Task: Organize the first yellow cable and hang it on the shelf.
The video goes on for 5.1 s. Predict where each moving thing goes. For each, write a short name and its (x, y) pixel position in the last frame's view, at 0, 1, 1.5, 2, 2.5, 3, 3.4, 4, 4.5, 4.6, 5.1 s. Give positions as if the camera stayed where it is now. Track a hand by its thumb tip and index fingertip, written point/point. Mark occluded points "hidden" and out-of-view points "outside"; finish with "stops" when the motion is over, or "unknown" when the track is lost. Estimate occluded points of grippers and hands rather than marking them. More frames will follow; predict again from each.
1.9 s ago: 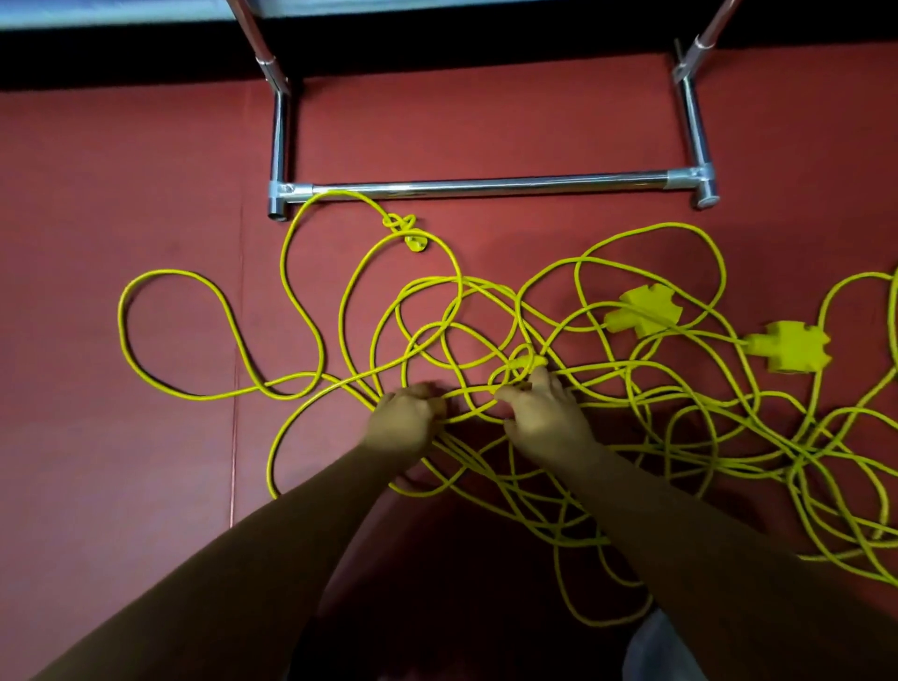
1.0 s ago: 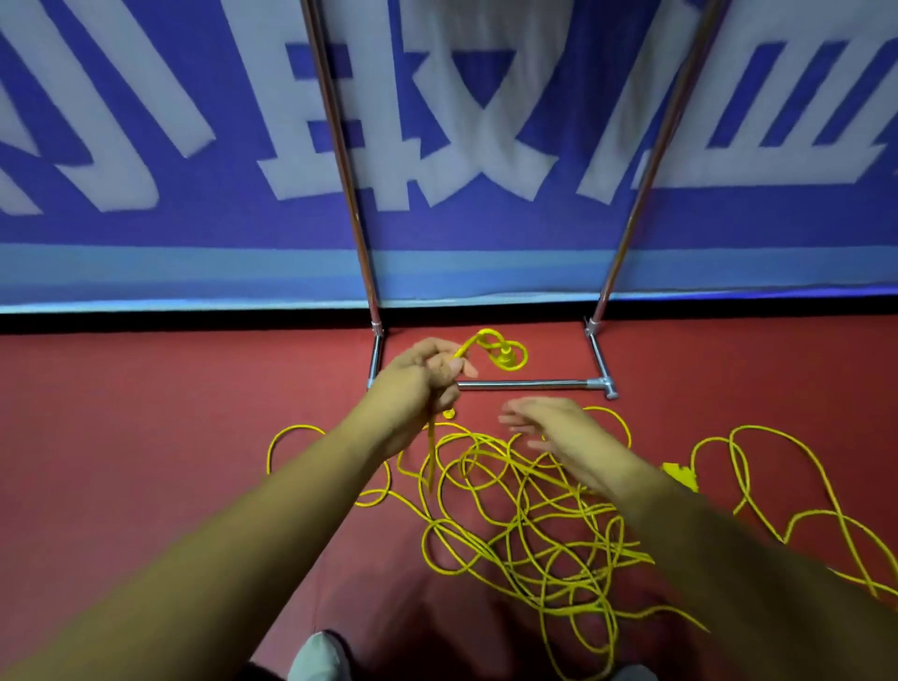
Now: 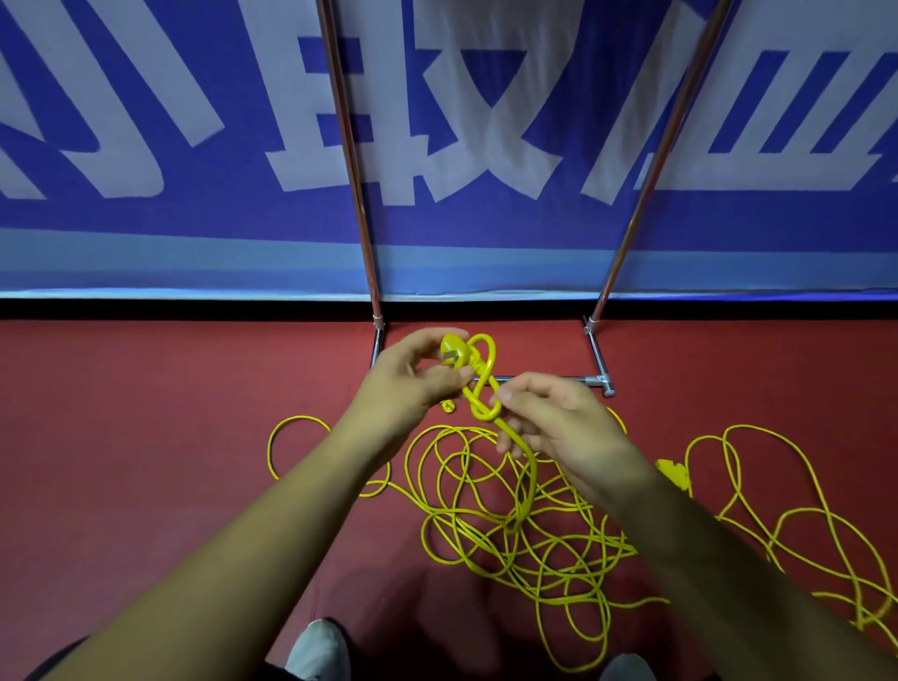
yellow extension cable: (522, 456) (539, 430) (522, 425) (499, 427) (496, 434) (524, 372) (555, 343) (526, 381) (537, 362) (532, 360) (522, 333)
left hand: (477, 377)/(468, 336) (451, 361)/(459, 362) (446, 346)/(450, 337) (435, 341)/(444, 338) (466, 352)/(459, 342) (440, 384)/(446, 412) (435, 392)/(427, 411) (480, 412)/(483, 440) (441, 374)/(435, 408) (420, 362)/(415, 397) (349, 321)/(404, 347)
right hand: (498, 395)/(490, 406) (527, 374)/(521, 383) (506, 389)/(481, 390) (516, 425)/(487, 397) (493, 465)/(493, 417) (540, 373)/(544, 381) (624, 331)/(620, 345) (540, 387)/(526, 387) (581, 369)/(583, 383) (595, 373)/(599, 389) (591, 387)/(601, 396)

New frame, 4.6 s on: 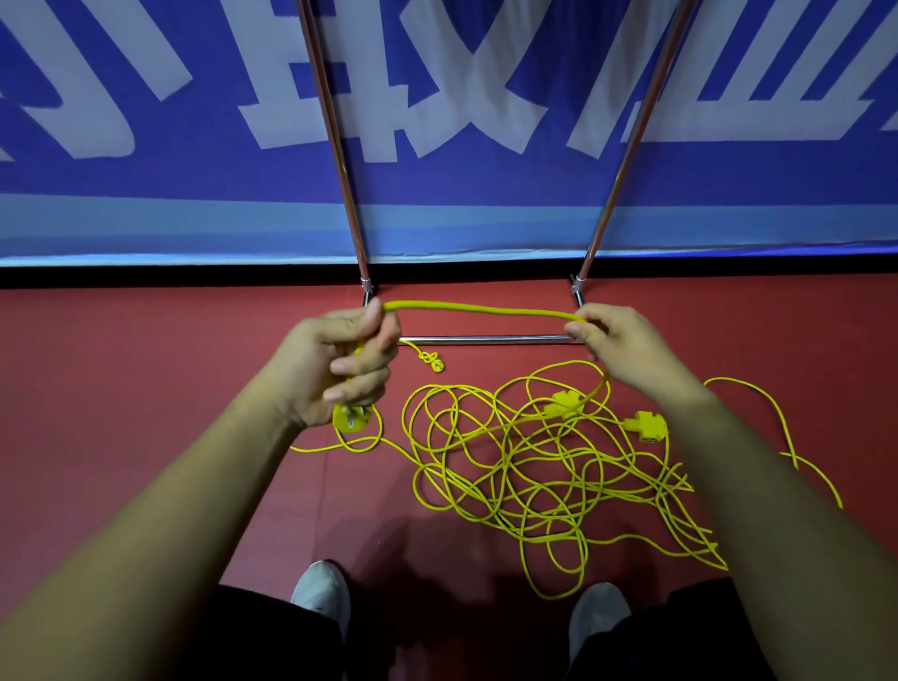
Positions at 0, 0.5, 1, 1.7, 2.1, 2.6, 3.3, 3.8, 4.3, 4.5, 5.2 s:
yellow extension cable: (505, 312) (496, 286) (464, 391) (464, 332) (443, 374) (443, 339) (451, 362) (443, 349) (421, 377) (448, 316) (417, 395)
left hand: (393, 313)/(389, 346) (324, 274)/(378, 298) (366, 304)/(378, 320) (396, 328)/(402, 350) (416, 353)/(430, 384) (377, 343)/(386, 350) (440, 377)/(423, 405) (365, 290)/(365, 323) (370, 312)/(366, 356) (352, 292)/(336, 331) (306, 271)/(319, 303)
right hand: (569, 325)/(573, 339) (567, 339)/(576, 347) (526, 394)/(542, 405) (510, 382)/(523, 395) (480, 371)/(482, 369) (517, 387)/(530, 398) (462, 358)/(462, 362) (525, 344)/(520, 357) (520, 323)/(510, 332) (530, 354)/(529, 372) (482, 432)/(494, 433)

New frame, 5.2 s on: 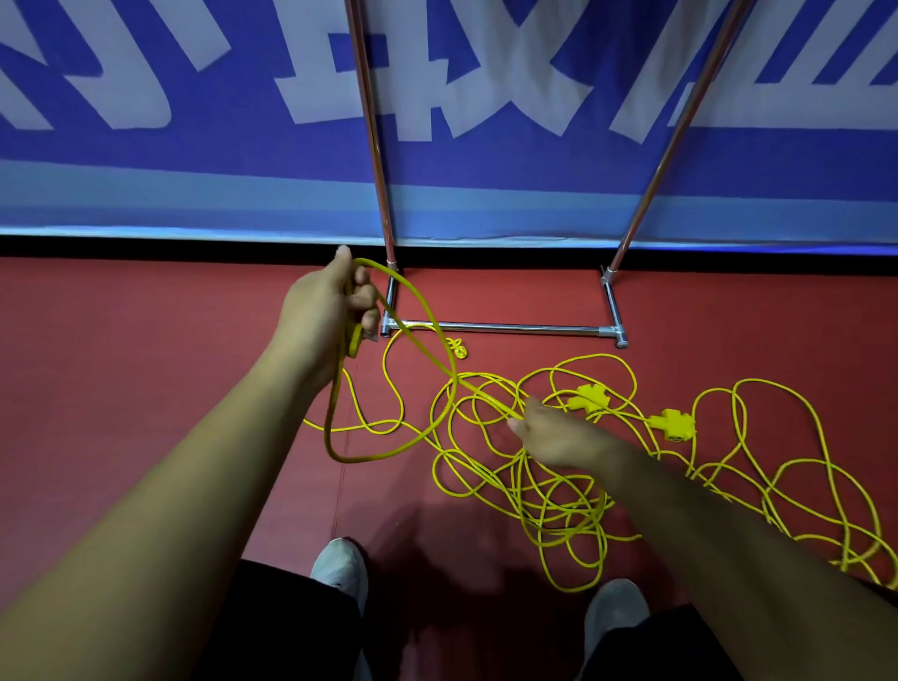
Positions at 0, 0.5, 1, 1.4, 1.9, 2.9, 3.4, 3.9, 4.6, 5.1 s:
yellow extension cable: (452, 379) (445, 393) (457, 352) (440, 335) (452, 374) (451, 368) (477, 376) (355, 356) (401, 396) (412, 377)
left hand: (349, 247)/(360, 280) (410, 286)/(411, 317) (471, 333)/(461, 355) (437, 335)/(443, 359) (410, 311)/(416, 335) (453, 315)/(452, 351) (383, 249)/(391, 268) (366, 268)/(383, 283) (442, 339)/(455, 358) (412, 336)/(423, 344)
right hand: (513, 421)/(525, 423) (496, 433)/(490, 435) (503, 344)/(515, 360) (508, 347)/(495, 349) (541, 377)/(541, 388) (525, 317)/(524, 328) (539, 368)/(542, 378) (519, 393)/(516, 410) (470, 409)/(470, 412) (536, 343)/(523, 342)

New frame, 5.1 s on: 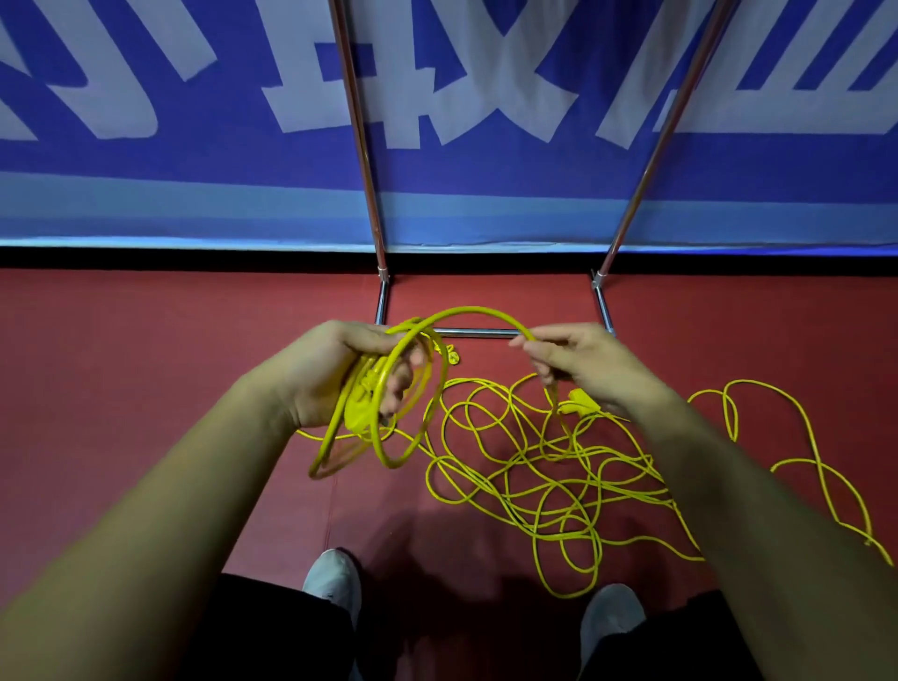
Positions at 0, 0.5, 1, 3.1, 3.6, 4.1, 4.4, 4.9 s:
yellow extension cable: (400, 386) (429, 432) (376, 403) (363, 385) (393, 422) (384, 412) (403, 413) (425, 436)
right hand: (524, 349)/(511, 349) (455, 379)/(469, 364) (497, 371)/(482, 365) (518, 337)/(503, 337) (435, 374)/(428, 375) (486, 369)/(474, 365) (456, 379)/(452, 373) (467, 363)/(471, 350)

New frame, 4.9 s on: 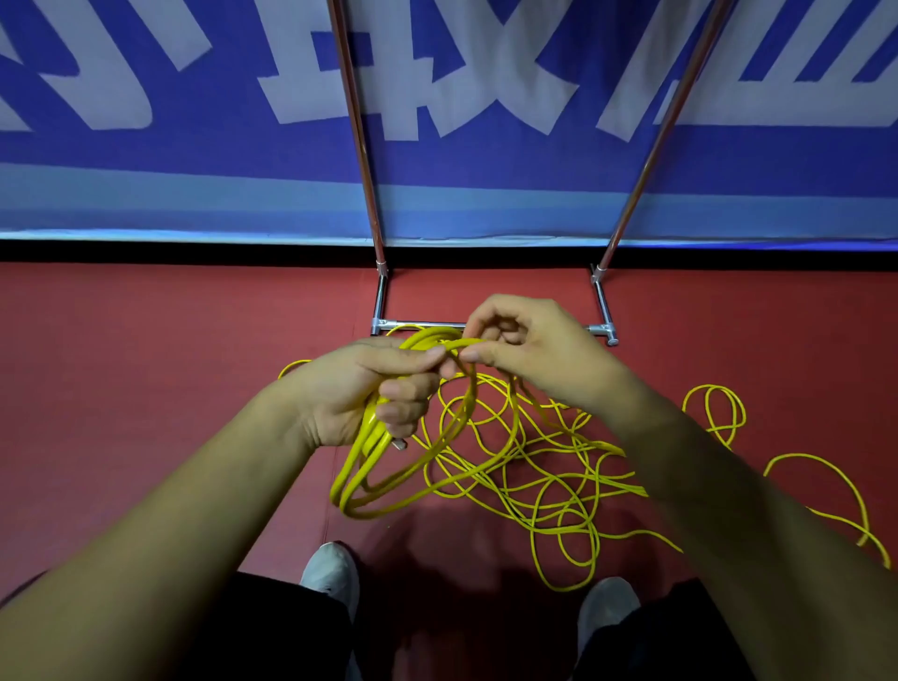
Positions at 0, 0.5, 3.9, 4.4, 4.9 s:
yellow extension cable: (421, 428) (386, 402) (396, 432) (396, 414) (337, 379)
left hand: (450, 353)/(454, 376) (392, 308)/(388, 333) unknown
right hand: (463, 356)/(468, 342) (510, 337)/(510, 350) (485, 347)/(498, 354) (506, 342)/(512, 349) (484, 414)/(497, 421)

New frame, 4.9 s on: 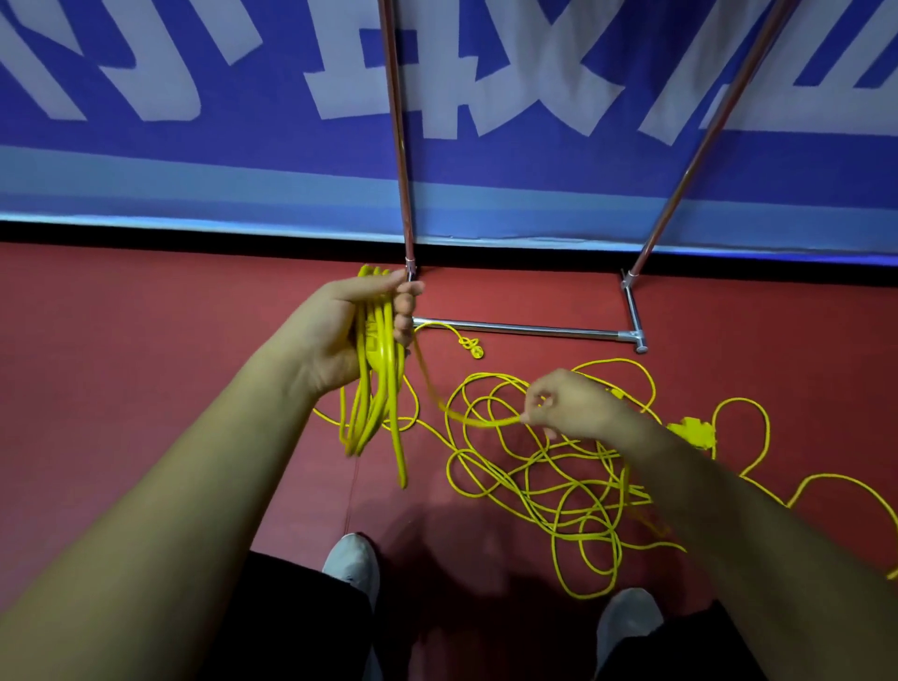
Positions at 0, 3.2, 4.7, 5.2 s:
yellow extension cable: (382, 372) (455, 412) (428, 383) (427, 396)
left hand: (409, 280)/(425, 291) (461, 324)/(451, 337) (439, 323)/(450, 340) (457, 351)/(465, 363)
right hand: (521, 415)/(533, 422) (555, 332)/(560, 345) (573, 418)/(590, 426) (502, 383)/(494, 375)

